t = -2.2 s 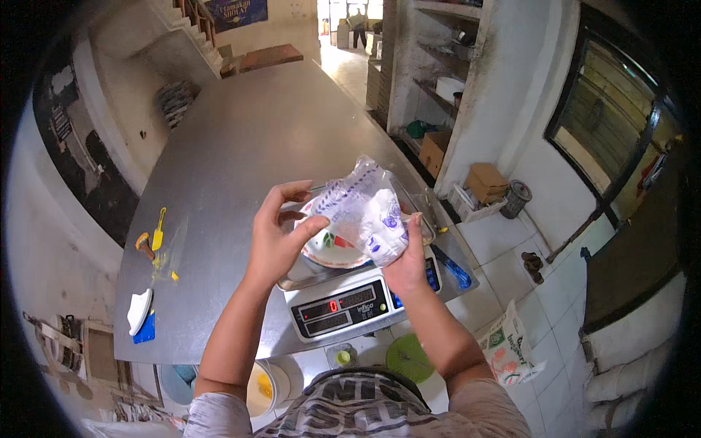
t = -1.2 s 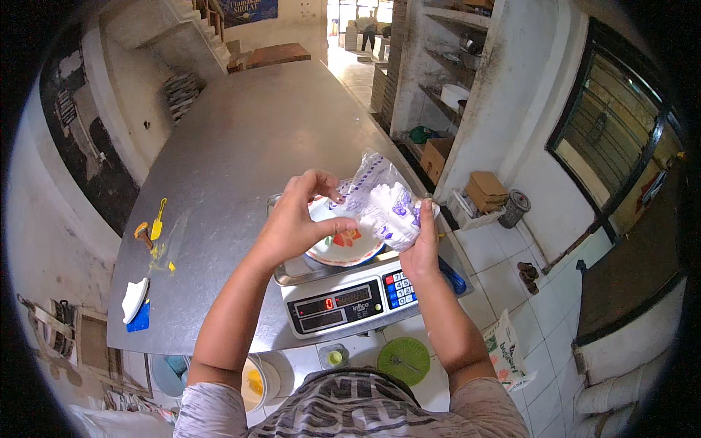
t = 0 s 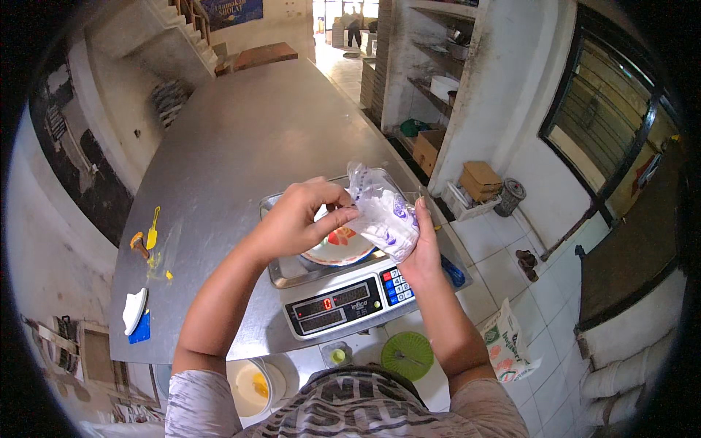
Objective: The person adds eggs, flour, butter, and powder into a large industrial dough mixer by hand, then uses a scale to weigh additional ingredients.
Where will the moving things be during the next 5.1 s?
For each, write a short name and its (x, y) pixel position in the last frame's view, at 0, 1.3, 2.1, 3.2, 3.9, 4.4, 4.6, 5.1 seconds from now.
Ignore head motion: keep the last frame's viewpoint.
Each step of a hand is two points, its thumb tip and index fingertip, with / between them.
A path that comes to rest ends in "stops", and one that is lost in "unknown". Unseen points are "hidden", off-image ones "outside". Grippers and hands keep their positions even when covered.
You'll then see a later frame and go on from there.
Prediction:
clear plastic powder bag with purple print: (383, 214) (383, 199) (369, 205) (362, 190) (373, 190) (381, 189) (382, 190) (374, 186)
left hand: (354, 216)/(347, 208) (337, 205)/(337, 196) (329, 197)/(326, 197) (322, 186)/(317, 187) (336, 183)/(331, 183) (346, 172)/(341, 169) (346, 171)/(340, 169) (335, 189)/(329, 186)
right hand: (421, 201)/(391, 199) (429, 184)/(403, 181) (384, 180)/(388, 173) (373, 162)/(382, 162) (392, 160)/(393, 164) (421, 163)/(411, 165) (421, 163)/(411, 166) (399, 151)/(398, 155)

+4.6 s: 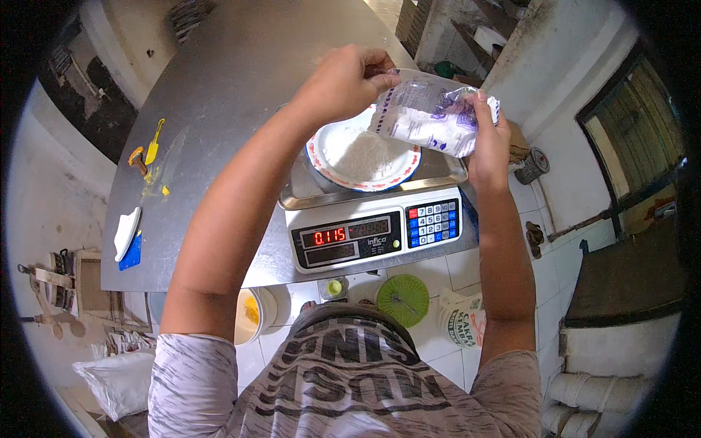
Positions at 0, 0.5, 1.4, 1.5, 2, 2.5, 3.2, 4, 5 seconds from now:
clear plastic powder bag with purple print: (430, 113) (423, 106) (452, 111) (455, 113) (455, 130) (465, 111) (351, 55) (140, 304) hidden
white enamel bowl with red patterned rim: (364, 150) (364, 150) (364, 150) (364, 150) (364, 150) (364, 150) (364, 150) (355, 139) (181, 437)
left hand: (393, 81)/(385, 78) (375, 99)/(367, 96) (431, 63)/(431, 54) (443, 63)/(446, 53) (491, 76)/(502, 63) (521, 71)/(508, 12) (312, 13)/(323, 16) (142, 319)/(140, 315) outside
right hand: (480, 95)/(466, 96) (461, 73)/(456, 78) (504, 111)/(483, 105) (508, 117)/(480, 105) (488, 134)/(450, 113) (487, 133)/(455, 108) (444, 108)/(423, 98) (412, 140)/(407, 129) outside/(177, 430)

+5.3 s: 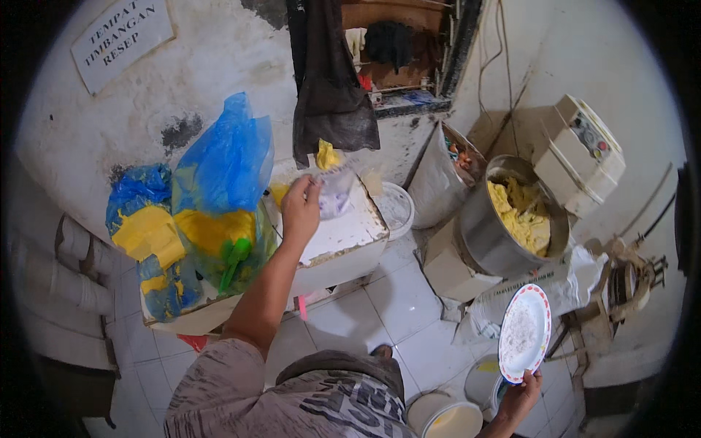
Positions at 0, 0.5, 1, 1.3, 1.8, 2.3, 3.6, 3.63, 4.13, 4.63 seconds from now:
clear plastic powder bag with purple print: (334, 192) (289, 147) (306, 141) (317, 136) (340, 129) (340, 129) hidden hidden hidden hidden
white enamel bowl with red patterned rim: (525, 333) (576, 260) (622, 202) (617, 153) (594, 131) (583, 129) hidden hidden hidden hidden
round white plastic lid: hidden hidden (599, 124) (599, 124) (599, 124) (600, 121) (515, 375) (509, 383) outside hidden
left hand: (320, 185)/(318, 183) (272, 150)/(266, 151) (273, 160)/(265, 157) (288, 159)/(278, 150) (428, 146)/(422, 129) (461, 156)/(457, 138) (541, 314)/(531, 325) (538, 325)/(528, 335) outside unknown
right hand: (529, 373)/(535, 361) (584, 288)/(582, 285) (634, 233)/(633, 231) (634, 174)/(632, 174) (613, 142)/(611, 142) (619, 149)/(620, 147) (496, 417)/(494, 423) (485, 425)/(483, 431) outside unknown

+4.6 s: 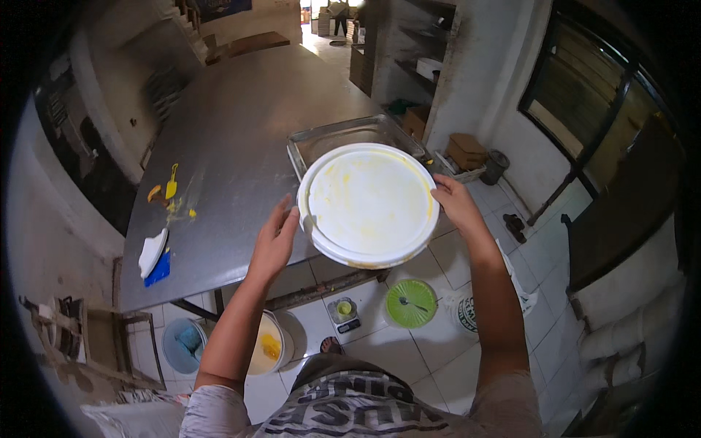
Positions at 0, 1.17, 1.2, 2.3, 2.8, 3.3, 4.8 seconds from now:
round white plastic lid: (368, 204) (369, 139) (369, 139) (369, 139) (369, 139) hidden hidden
metal dough scraper: hidden (408, 150) (409, 148) (505, 236) (510, 331) (506, 393) hidden
left hand: (295, 210)/(290, 199) (342, 226)/(342, 203) (354, 231)/(356, 208) (420, 215)/(423, 194) (445, 265)/(454, 245) (462, 337)/(465, 335) (556, 429)/(550, 429)
right hand: (432, 192)/(434, 178) (420, 151)/(424, 147) (418, 153)/(423, 149) (514, 242)/(509, 239) (515, 339)/(512, 330) (507, 406)/(508, 402) unknown

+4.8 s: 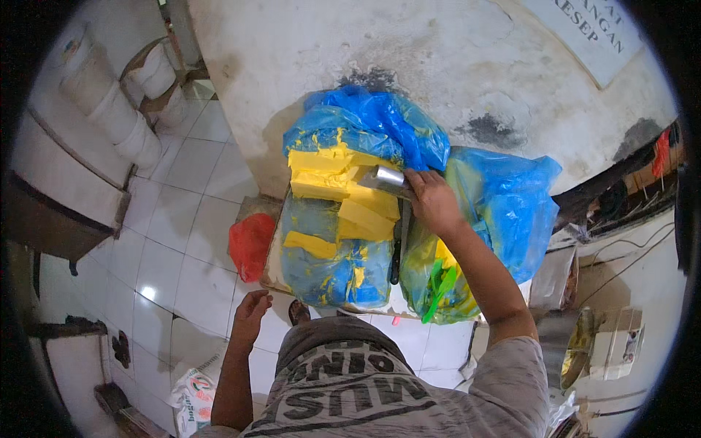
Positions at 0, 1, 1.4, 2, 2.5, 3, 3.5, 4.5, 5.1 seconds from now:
metal dough scraper: (388, 181) (362, 201) (362, 212) (356, 216) (372, 240) (373, 218) (374, 238) (419, 249) (264, 418)
large slab of yellow butter: (369, 214) (369, 214) (369, 214) (358, 236) (357, 255) (365, 255) (359, 263) (393, 205) outside
left hand: (263, 298)/(266, 292) (260, 317)/(260, 310) (259, 323)/(262, 317) (282, 311)/(287, 307) (331, 284)/(339, 280) (338, 268)/(355, 270) (326, 271)/(347, 270) (344, 241)/(354, 222) outside
right hand: (411, 192)/(408, 172) (383, 205)/(376, 194) (383, 218)/(378, 210) (376, 226)/(369, 214) (394, 253)/(390, 229) (383, 211)/(381, 197) (389, 244)/(391, 222) (427, 230)/(413, 221) (238, 417)/(228, 418)

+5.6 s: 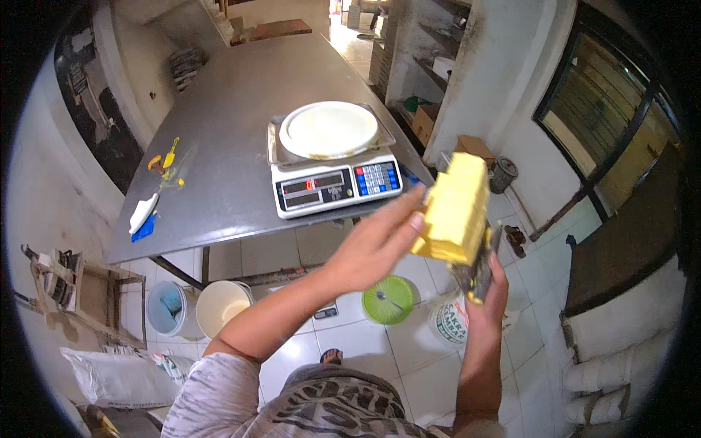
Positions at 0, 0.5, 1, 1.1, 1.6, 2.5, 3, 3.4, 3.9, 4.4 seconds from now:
metal dough scraper: (478, 268) (363, 113) (325, 106) (323, 105) (331, 101) (468, 416) outside outside outside outside
large slab of yellow butter: (455, 208) (326, 104) (308, 116) (307, 115) (317, 116) hidden hidden hidden hidden hidden
left hand: (419, 223)/(417, 190) (283, 98)/(290, 109) (301, 118)/(308, 102) (302, 123)/(313, 108) (312, 124)/(317, 111) (397, 285)/(397, 284) outside outside outside outside
right hand: (493, 253)/(479, 240) (381, 102)/(374, 104) (322, 85)/(331, 86) (322, 84)/(330, 84) (333, 79)/(339, 78) (461, 427)/(468, 429) outside outside outside outside

